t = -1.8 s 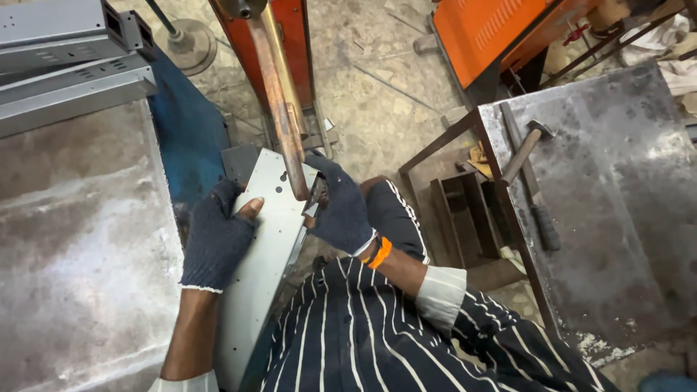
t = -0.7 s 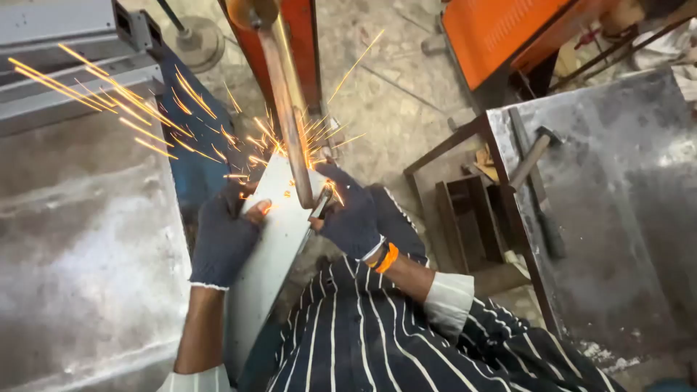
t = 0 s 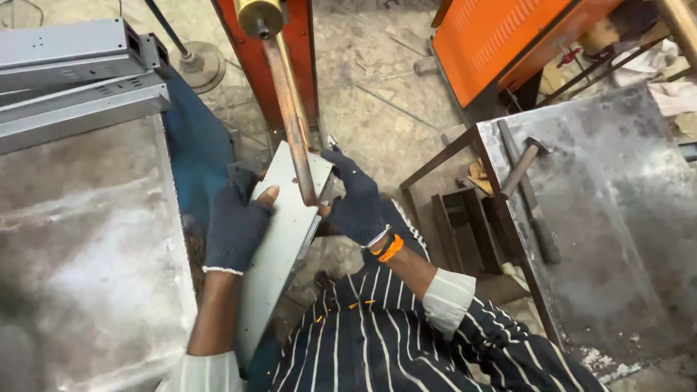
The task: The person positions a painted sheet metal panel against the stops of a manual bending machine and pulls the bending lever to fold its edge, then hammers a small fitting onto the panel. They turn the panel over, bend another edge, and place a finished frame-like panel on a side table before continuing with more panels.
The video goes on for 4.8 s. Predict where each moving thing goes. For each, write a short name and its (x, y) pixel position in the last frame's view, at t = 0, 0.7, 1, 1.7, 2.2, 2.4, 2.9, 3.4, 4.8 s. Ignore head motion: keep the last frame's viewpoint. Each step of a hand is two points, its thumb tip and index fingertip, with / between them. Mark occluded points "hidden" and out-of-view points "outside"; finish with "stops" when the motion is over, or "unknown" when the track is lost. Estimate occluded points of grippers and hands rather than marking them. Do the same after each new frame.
grey sheet metal frame: (279, 245) (249, 258) (222, 244) (238, 261) (302, 332) (328, 339) (409, 350) (511, 357) outside
small flat metal strip: hidden hidden hidden hidden hidden hidden (465, 258) (505, 259) (533, 190)
left hand: (274, 189)/(265, 181) (264, 175)/(255, 188) (267, 166)/(250, 178) (263, 175)/(247, 196) (298, 236)/(282, 262) (326, 244)/(315, 266) (430, 262)/(410, 230) (508, 277)/(484, 283) (544, 195)/(533, 212)
right hand: (313, 198)/(323, 154) (328, 212)/(324, 165) (313, 234)/(321, 181) (328, 221)/(326, 186) (372, 248)/(370, 234) (394, 263)/(392, 254) (483, 252)/(481, 244) (534, 321)/(533, 304) outside

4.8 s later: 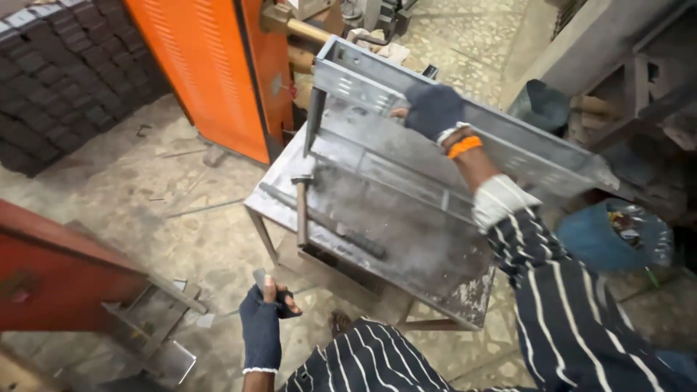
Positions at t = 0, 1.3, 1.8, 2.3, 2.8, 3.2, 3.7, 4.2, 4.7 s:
grey sheet metal frame: (446, 163) (439, 120) (360, 129) stops
small flat metal strip: (260, 280) (276, 263) (262, 271) (214, 338) outside outside outside outside outside
left hand: (267, 279)/(283, 290) (285, 263)/(294, 274) (272, 266)/(282, 273) (222, 334)/(239, 334) outside outside outside outside outside
right hand: (392, 115)/(410, 100) (408, 84)/(417, 66) (319, 145)/(321, 143) (290, 234)/(289, 206) (218, 340)/(208, 320) outside outside outside outside

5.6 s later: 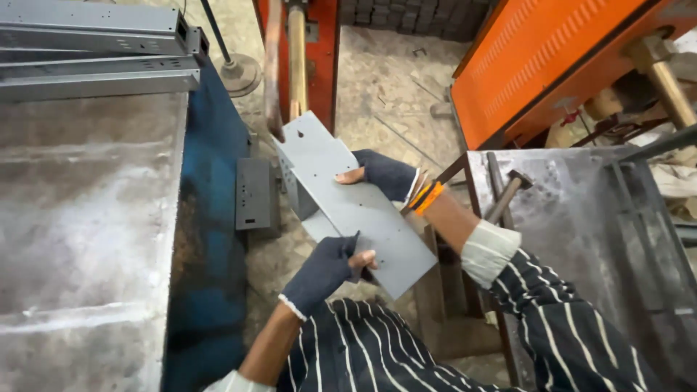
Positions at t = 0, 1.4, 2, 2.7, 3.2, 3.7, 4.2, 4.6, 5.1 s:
grey sheet metal frame: (351, 207) (262, 165) (265, 170) (262, 175) (271, 181) (291, 180) (284, 175) (275, 163) (267, 161)
small flat metal strip: (357, 246) (262, 141) (263, 142) hidden hidden hidden hidden hidden hidden
left hand: (371, 256)/(370, 267) (263, 143)/(261, 141) (271, 136)/(266, 113) (280, 143)/(274, 120) (302, 172)/(278, 127) (283, 144)/(274, 131) (276, 144)/(275, 135) (289, 157)/(276, 134) (288, 157)/(283, 139)
right hand: (337, 180)/(326, 175) (315, 224)/(323, 146) (318, 226)/(322, 149) (317, 227)/(320, 148) (313, 218)/(320, 148) (314, 212)/(321, 145) (316, 216)/(322, 147) (312, 214)/(322, 146) (300, 201)/(314, 134)

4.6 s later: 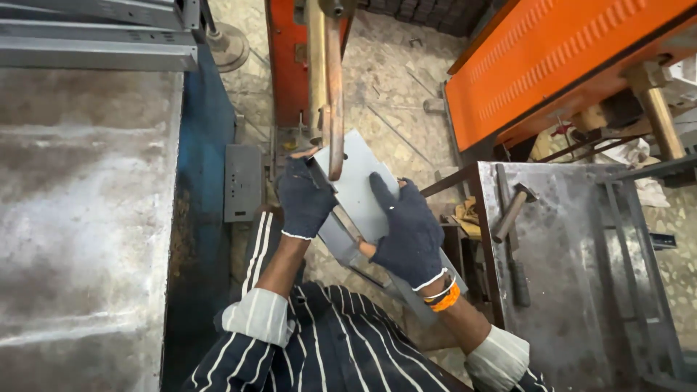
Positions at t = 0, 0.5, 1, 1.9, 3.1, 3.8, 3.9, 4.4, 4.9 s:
grey sheet metal frame: (372, 220) (367, 219) (366, 227) (375, 222) (384, 204) (405, 200) (404, 198) (411, 200) (410, 194)
left hand: (326, 177)/(315, 152) (324, 175)/(321, 156) (326, 172)/(317, 156) (329, 176)/(319, 157) (335, 179)/(315, 144) (366, 198)/(320, 173) (366, 198)/(320, 174) (363, 203)/(320, 180) (362, 200)/(324, 175)
right hand: (358, 244)/(376, 175) (346, 230)/(368, 161) (349, 230)/(365, 164) (349, 228)/(365, 166) (353, 213)/(364, 153) (389, 224)/(364, 165) (390, 226)/(364, 165) (395, 227)/(363, 168) (393, 221)/(364, 162)

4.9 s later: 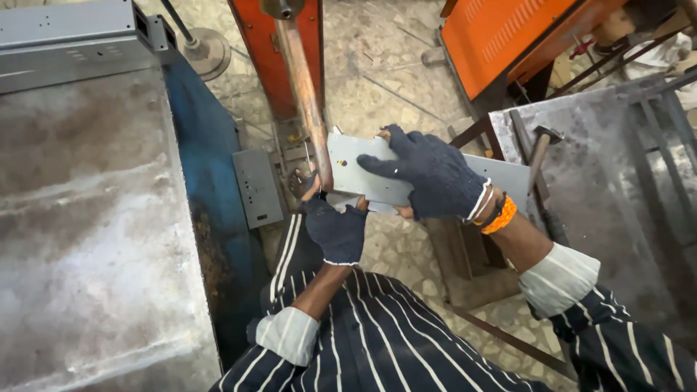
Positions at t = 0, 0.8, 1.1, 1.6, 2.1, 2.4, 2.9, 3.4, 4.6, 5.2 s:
grey sheet metal frame: (416, 180) (412, 200) (415, 202) (407, 205) (383, 237) (372, 250) (398, 291) (407, 343) (313, 309) (320, 287)
left hand: (367, 195)/(322, 180) (364, 199)/(295, 165) (364, 204)/(297, 167) (360, 202)/(298, 163) (353, 204)/(318, 152) (344, 209)/(323, 158) (319, 252)/(315, 222) (309, 261)/(306, 247) (309, 250)/(303, 247) (390, 294)/(387, 274)
right hand: (404, 214)/(358, 161) (389, 222)/(360, 163) (391, 226)/(361, 167) (389, 227)/(360, 168) (369, 247)/(370, 177) (356, 251)/(379, 179) (363, 303)/(385, 231) (365, 338)/(382, 267) (518, 310)/(591, 266) (382, 306)/(387, 290)

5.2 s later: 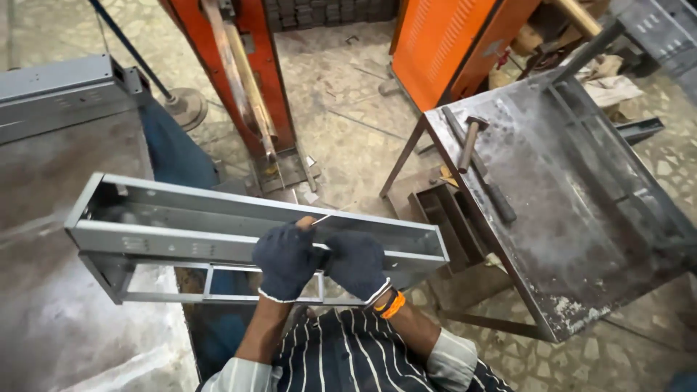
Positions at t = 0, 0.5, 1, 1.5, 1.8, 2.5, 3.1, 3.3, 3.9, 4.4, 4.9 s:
grey sheet metal frame: (256, 240) (281, 235) (255, 287) (234, 290) (223, 258) (225, 207) (229, 203) (229, 200) (238, 201) (232, 207) (230, 199)
small flat metal strip: (319, 220) (281, 208) (242, 195) (213, 196) (198, 177) (190, 130) (190, 128) (195, 125) (223, 153) (236, 176) (280, 126)
left hand: (319, 242)/(309, 218) (102, 171)/(113, 184) (233, 211)/(242, 225) (210, 211)/(222, 226) (194, 191)/(206, 208) (185, 145)/(196, 155) (186, 143)/(193, 149) (191, 141)/(199, 149) (214, 167)/(219, 174) (224, 195)/(226, 194) (224, 160)/(208, 147)
right hand: (317, 257)/(321, 244) (347, 256)/(365, 248) (342, 264)/(336, 243) (302, 230)/(294, 207) (283, 212)/(286, 175) (253, 174)/(267, 114) (258, 170)/(263, 124) (258, 168)/(262, 119) (280, 148)/(289, 130) (237, 180)/(245, 161) (287, 139)/(285, 123)

